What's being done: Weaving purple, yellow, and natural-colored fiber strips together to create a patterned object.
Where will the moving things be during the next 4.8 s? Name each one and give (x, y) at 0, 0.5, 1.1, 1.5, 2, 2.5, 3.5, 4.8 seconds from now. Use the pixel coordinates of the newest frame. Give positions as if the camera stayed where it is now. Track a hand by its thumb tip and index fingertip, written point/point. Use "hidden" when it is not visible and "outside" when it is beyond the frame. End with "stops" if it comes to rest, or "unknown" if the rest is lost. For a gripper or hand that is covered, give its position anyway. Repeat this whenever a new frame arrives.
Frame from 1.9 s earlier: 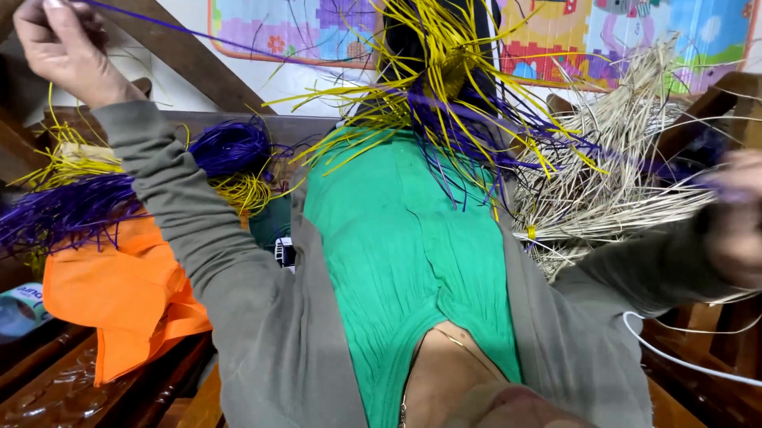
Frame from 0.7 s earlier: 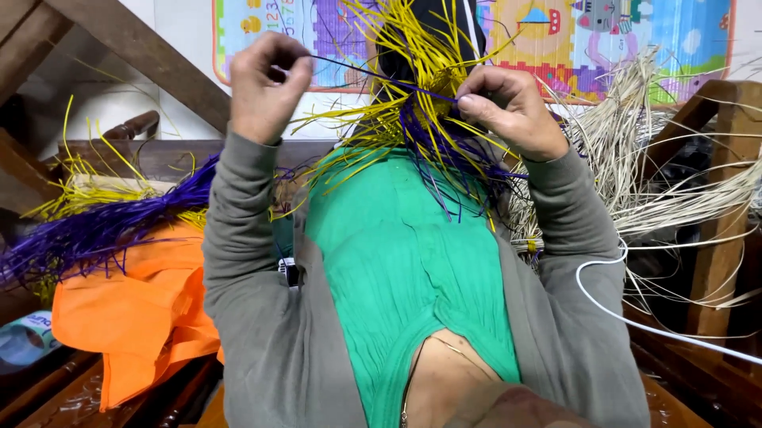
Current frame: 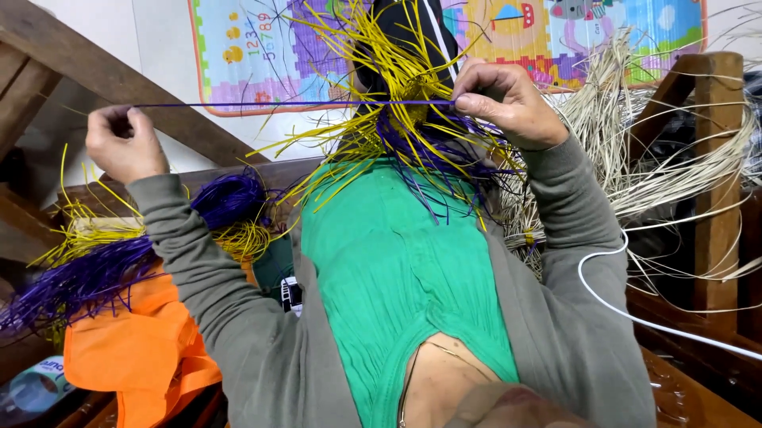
yellow and purple woven piece: (414, 95) (414, 95) (414, 95) (414, 95) (414, 95) (414, 95) (400, 113) (394, 107)
single purple fiber strip: (298, 103) (410, 97) (406, 117) (371, 99) (348, 90) (350, 101) (389, 103) (345, 123)
left hand: (131, 112)/(127, 111) (372, 110)/(378, 94) (383, 105)/(380, 107) (282, 71)/(282, 74) (185, 80)/(188, 86) (286, 118)/(287, 120) (378, 116)/(372, 97) (312, 144)/(304, 147)
right hand: (458, 100)/(456, 101) (428, 111)/(426, 110) (424, 127)/(436, 136) (466, 125)/(471, 133) (502, 99)/(503, 110) (398, 106)/(391, 70) (412, 98)/(409, 92) (392, 100)/(398, 96)

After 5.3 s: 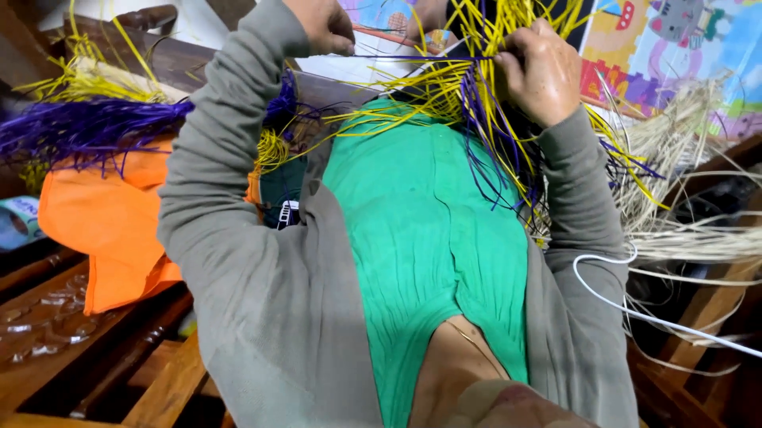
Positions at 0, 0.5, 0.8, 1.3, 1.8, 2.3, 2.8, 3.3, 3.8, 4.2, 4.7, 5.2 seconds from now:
yellow and purple woven piece: (495, 69) (490, 70) (498, 63) (507, 70) (509, 72) (500, 76) (509, 81) (509, 73) (513, 78) (515, 73) (514, 81) (483, 63)
single purple fiber strip: (423, 57) (489, 61) (498, 59) (504, 74) hidden hidden hidden hidden hidden hidden hidden hidden
left hand: (354, 52)/(350, 48) (488, 65)/(473, 66) (491, 63)/(492, 61) (495, 77)/(490, 78) (492, 79)/(474, 84) (492, 81)/(472, 84) (486, 71)/(465, 74) (487, 76)/(476, 77) (495, 74)/(479, 74) (492, 75)/(476, 72) (487, 82)/(467, 83) (485, 64)/(471, 67)
right hand: (499, 55)/(507, 50) (497, 58)/(504, 55) (513, 55)/(510, 36) (516, 63)/(520, 64) (507, 79)/(523, 83) (505, 77)/(503, 77) (523, 67)/(525, 63) (503, 74)/(515, 90) (527, 167)/(531, 161) (556, 98)/(558, 89) (685, 34)/(659, 35) (446, 101)/(455, 102)

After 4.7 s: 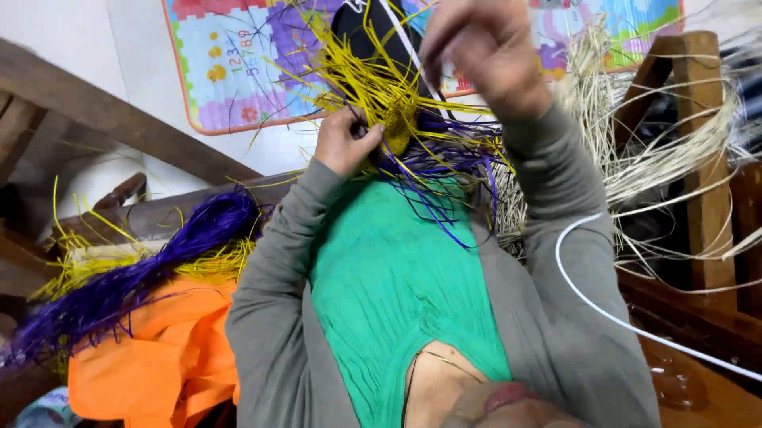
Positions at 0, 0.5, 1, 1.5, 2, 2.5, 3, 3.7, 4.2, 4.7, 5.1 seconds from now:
yellow and purple woven piece: (395, 119) (367, 114) (377, 113) (389, 92) (395, 98) (412, 110) (413, 112) (403, 116) (399, 116) (389, 117) (382, 118)
left hand: (380, 127)/(365, 136) (379, 112)/(372, 118) (387, 108)/(376, 114) (387, 101)/(378, 95) (383, 104)/(378, 94) (402, 118)/(390, 124) (400, 118)/(397, 128) (393, 107)/(383, 131) (398, 150)/(391, 131) (227, 176)/(225, 158) (340, 147)/(325, 126)
right hand: (437, 57)/(430, 62) (340, 162)/(347, 160) (364, 142)/(359, 141) (407, 154)/(396, 158) (643, 99)/(659, 114) (421, 146)/(416, 137) (413, 126)/(417, 119) (416, 126)/(407, 122) (408, 124)/(399, 119) (392, 123)/(383, 109) (388, 129)/(377, 111)

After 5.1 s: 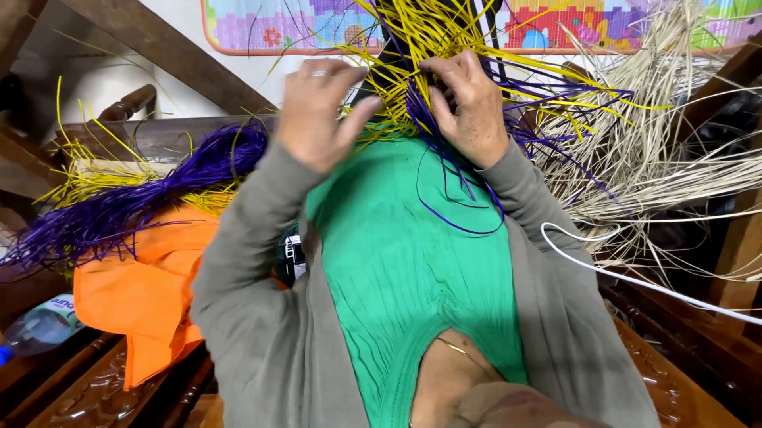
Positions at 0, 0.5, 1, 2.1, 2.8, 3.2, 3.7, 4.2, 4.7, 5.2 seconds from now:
yellow and purple woven piece: (431, 71) (446, 68) (447, 66) (449, 72) (445, 72) (439, 76) (430, 57) (439, 65) (418, 64) (421, 65)
left hand: (377, 100)/(363, 71) (427, 68)/(418, 79) (425, 74)/(407, 85) (435, 84)/(422, 89) (430, 87)/(415, 93) (429, 81)/(409, 91) (431, 79)/(425, 69) (423, 70)/(409, 82) (423, 68)/(413, 78) (420, 73)/(403, 83)
right hand: (435, 87)/(426, 62) (436, 98)/(445, 91) (439, 105)/(437, 100) (440, 92)/(443, 109) (437, 98)/(441, 110) (445, 78)/(442, 75) (439, 71)/(432, 66) (584, 68)/(577, 36) (417, 81)/(412, 72) (421, 71)/(423, 68)

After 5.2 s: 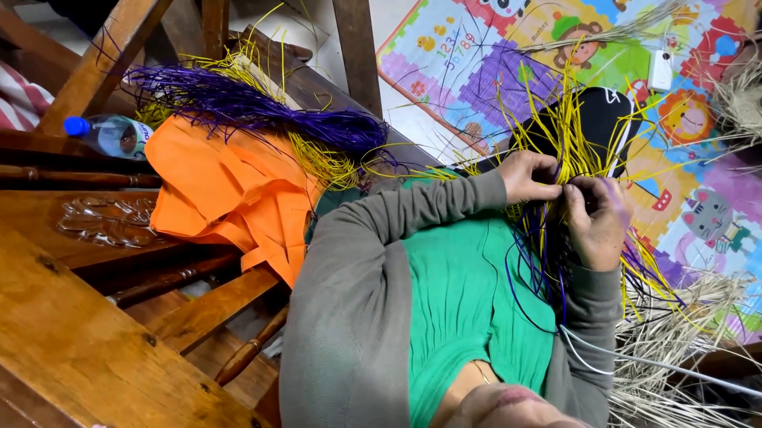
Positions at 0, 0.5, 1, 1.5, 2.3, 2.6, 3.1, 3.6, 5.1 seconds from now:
yellow and purple woven piece: (569, 183) (567, 179) (570, 189) (571, 196) (579, 195) (576, 196) (574, 192) (574, 200) (584, 202)
left hand: (560, 188)/(543, 185) (564, 192)/(556, 185) (561, 194)/(553, 193) (565, 197)/(536, 195) (564, 196)/(556, 198) (559, 189)/(549, 190) (558, 180)/(539, 182) (565, 189)/(547, 191) (574, 200)/(554, 196)
right hand: (570, 186)/(571, 186) (575, 185)/(579, 183) (576, 191)/(580, 190) (579, 192)/(581, 193) (576, 203)/(581, 208) (653, 279)/(639, 282) (597, 308)/(592, 318) (722, 293)/(734, 284) (657, 213)/(691, 203)

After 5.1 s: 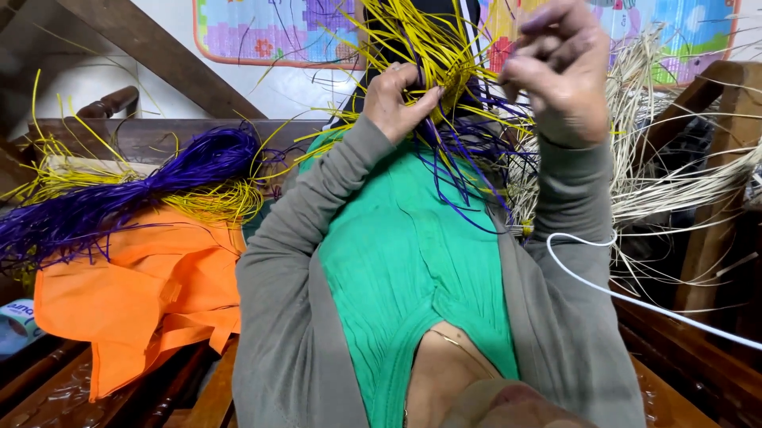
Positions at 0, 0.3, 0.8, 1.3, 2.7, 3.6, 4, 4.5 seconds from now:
yellow and purple woven piece: (448, 83) (444, 84) (431, 86) (429, 88) (449, 73) (446, 70) (436, 69) (429, 80)
left hand: (437, 88)/(418, 96) (432, 83)/(422, 87) (418, 80)/(418, 88) (412, 86)/(407, 94) (423, 90)/(428, 87) (421, 93)/(422, 87) (430, 90)/(428, 86) (419, 85)/(419, 90)
right hand: (504, 62)/(528, 29) (672, 25)/outside (436, 97)/(436, 90) (433, 96)/(439, 83) (445, 102)/(440, 97) (444, 80)/(441, 77) (439, 79)/(445, 78) (431, 98)/(430, 93)

